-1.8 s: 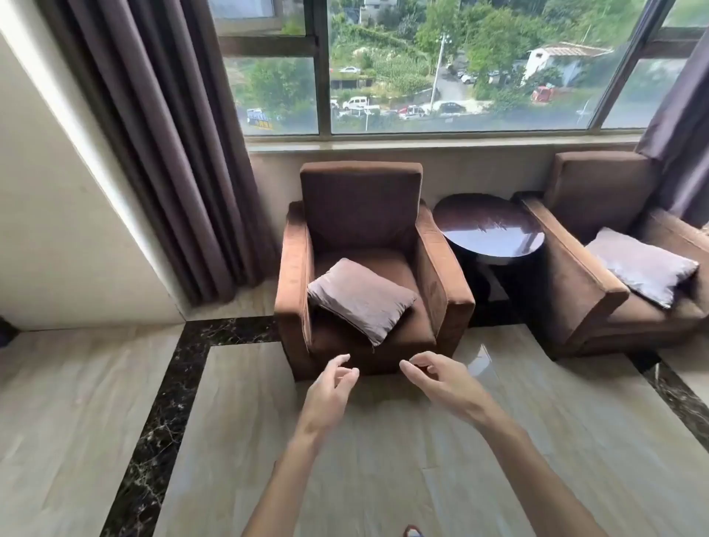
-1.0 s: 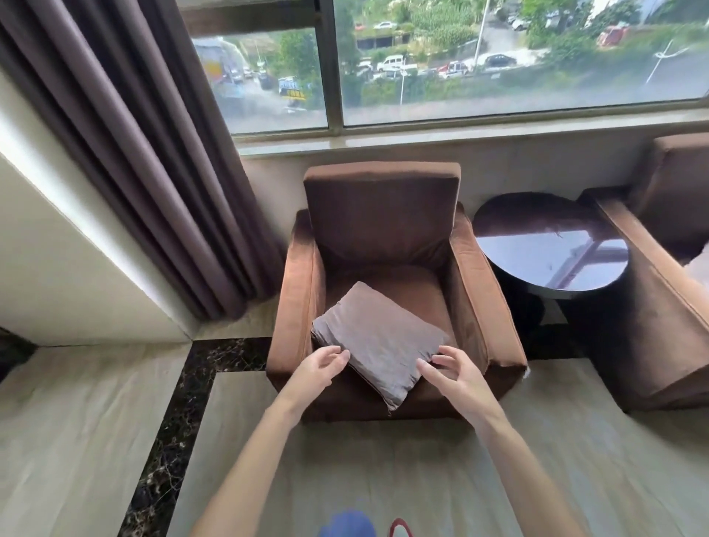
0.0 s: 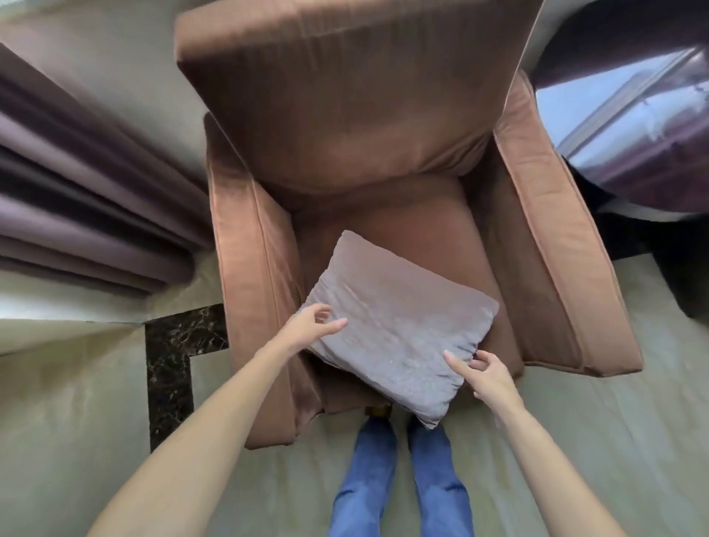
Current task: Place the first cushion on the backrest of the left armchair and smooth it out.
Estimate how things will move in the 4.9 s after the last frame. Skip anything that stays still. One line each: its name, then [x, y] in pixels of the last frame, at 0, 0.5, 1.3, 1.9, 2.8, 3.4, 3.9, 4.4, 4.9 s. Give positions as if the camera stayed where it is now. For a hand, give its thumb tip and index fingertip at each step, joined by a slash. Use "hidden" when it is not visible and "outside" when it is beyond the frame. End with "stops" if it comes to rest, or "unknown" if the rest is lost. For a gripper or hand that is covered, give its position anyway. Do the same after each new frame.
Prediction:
wrinkled gray velvet cushion: [398, 323] [393, 325] [404, 320] [386, 215] [379, 185] [378, 184] [375, 180] [375, 189] [375, 189]
left hand: [351, 321]/[332, 311] [351, 296]/[328, 276] [358, 300]/[326, 285] [339, 240]/[302, 217] [334, 230]/[318, 199] [325, 204]/[281, 194] [374, 184]/[352, 130] [351, 182]/[337, 170] [324, 181]/[317, 172]
right hand: [445, 357]/[472, 351] [434, 343]/[475, 347] [441, 335]/[459, 324] [429, 232]/[452, 200] [430, 195]/[445, 168] [433, 192]/[452, 183] [375, 183]/[366, 132] [379, 175]/[382, 160] [389, 171]/[392, 148]

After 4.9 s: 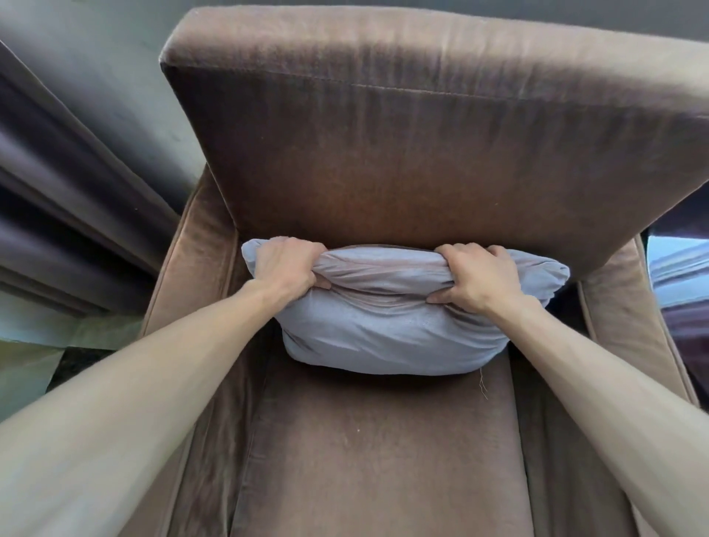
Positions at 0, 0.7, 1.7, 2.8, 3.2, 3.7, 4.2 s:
left hand: [329, 279]/[325, 262] [291, 279]/[281, 272] [256, 269]/[279, 268] [268, 266]/[268, 237] [260, 240]/[257, 243] [317, 259]/[309, 218] [369, 291]/[353, 262]
right hand: [425, 296]/[436, 265] [470, 320]/[465, 260] [510, 289]/[515, 274] [534, 288]/[535, 265] [546, 265]/[548, 258] [470, 307]/[482, 251] [396, 291]/[416, 266]

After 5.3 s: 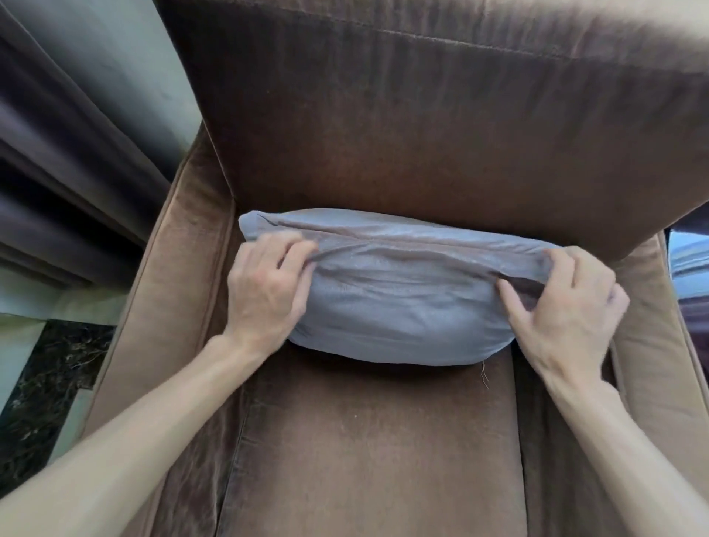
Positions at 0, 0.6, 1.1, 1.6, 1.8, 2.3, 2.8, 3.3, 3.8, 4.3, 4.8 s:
wrinkled gray velvet cushion: [405, 290] [410, 278] [408, 283] [411, 273] [412, 270] [410, 283] [408, 284] [412, 284] [408, 285] stops
left hand: [306, 259]/[309, 248] [388, 288]/[370, 289] [353, 323]/[341, 331] [386, 306]/[355, 287] [362, 309]/[350, 295] [273, 258]/[261, 228] [252, 207]/[260, 204] [351, 216]/[348, 212] [351, 223]/[348, 216] [319, 214]/[315, 213] [250, 209]/[256, 207]
right hand: [507, 284]/[553, 256] [390, 292]/[393, 317] [412, 340]/[419, 361] [402, 353]/[401, 333] [425, 365]/[423, 338] [561, 319]/[558, 291] [598, 250]/[594, 250] [474, 234]/[475, 233] [441, 227]/[445, 223] [477, 236]/[488, 236] [579, 252]/[595, 252]

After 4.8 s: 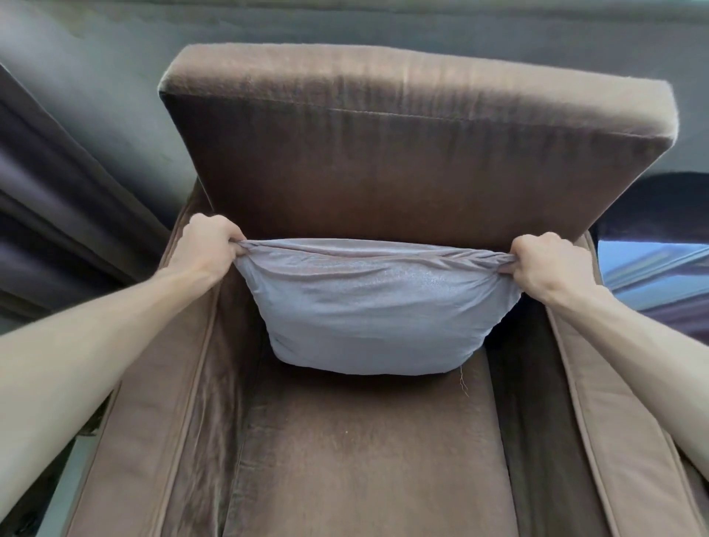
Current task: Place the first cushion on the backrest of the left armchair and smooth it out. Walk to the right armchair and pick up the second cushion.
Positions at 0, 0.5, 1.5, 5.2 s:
wrinkled gray velvet cushion: [374, 304] [362, 322] [362, 322] hidden
left hand: [239, 247]/[244, 246] [291, 287]/[286, 245] unknown
right hand: [509, 262]/[523, 261] [490, 281]/[500, 226] unknown

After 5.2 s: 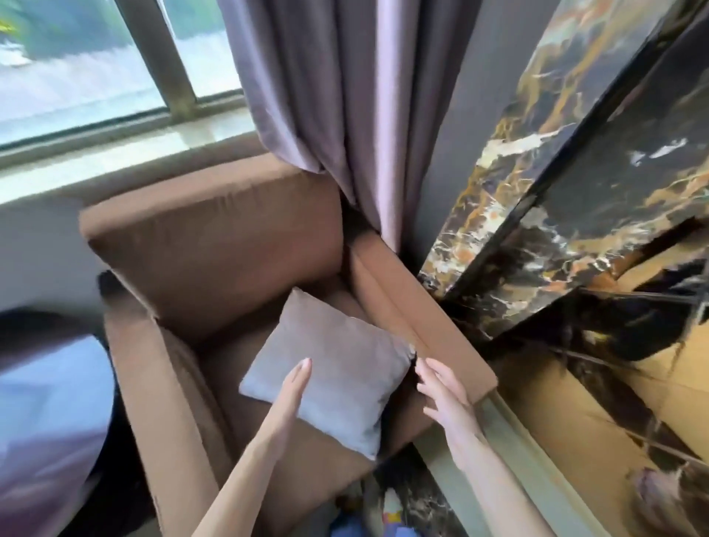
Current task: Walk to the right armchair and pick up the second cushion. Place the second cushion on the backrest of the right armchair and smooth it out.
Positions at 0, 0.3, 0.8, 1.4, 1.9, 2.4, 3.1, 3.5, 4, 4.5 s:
plump gray velvet cushion: [329, 370] [329, 370] [334, 366] [334, 365] [323, 366] [281, 303] [276, 302] stops
left hand: [318, 355]/[317, 353] [299, 343]/[291, 349] [290, 330]/[262, 331] [296, 341]/[292, 338] [275, 362]/[260, 366] [244, 333]/[225, 332] [230, 334]/[214, 344] [244, 333]/[239, 343] [258, 313]/[243, 278] [245, 302]/[230, 288]
right hand: [419, 361]/[420, 359] [374, 354]/[390, 360] [361, 371]/[388, 380] [363, 370]/[383, 375] [349, 355]/[370, 342] [313, 302]/[331, 280] [304, 296]/[318, 286] [307, 292]/[317, 294] [287, 300]/[273, 267] [288, 281]/[284, 264]

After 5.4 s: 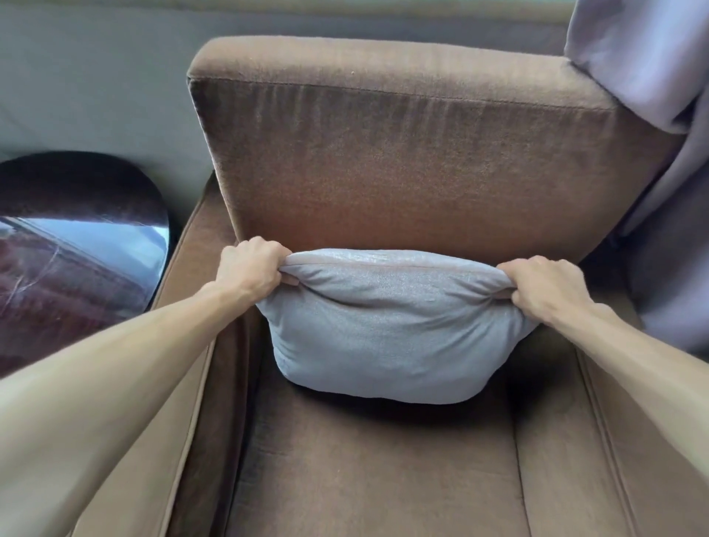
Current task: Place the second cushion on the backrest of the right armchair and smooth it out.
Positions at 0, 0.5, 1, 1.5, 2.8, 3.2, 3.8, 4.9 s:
left hand: [298, 272]/[293, 268] [245, 270]/[256, 275] [258, 261]/[264, 252] [293, 331]/[278, 297] [373, 329]/[357, 354] [351, 394]/[361, 375] [278, 378]/[269, 351] [274, 264]/[278, 263]
right hand: [526, 290]/[511, 292] [552, 300]/[521, 296] [554, 288]/[544, 284] [435, 319]/[446, 242] [405, 334]/[424, 367] [381, 404]/[379, 383] [464, 400]/[482, 393] [553, 292]/[544, 280]

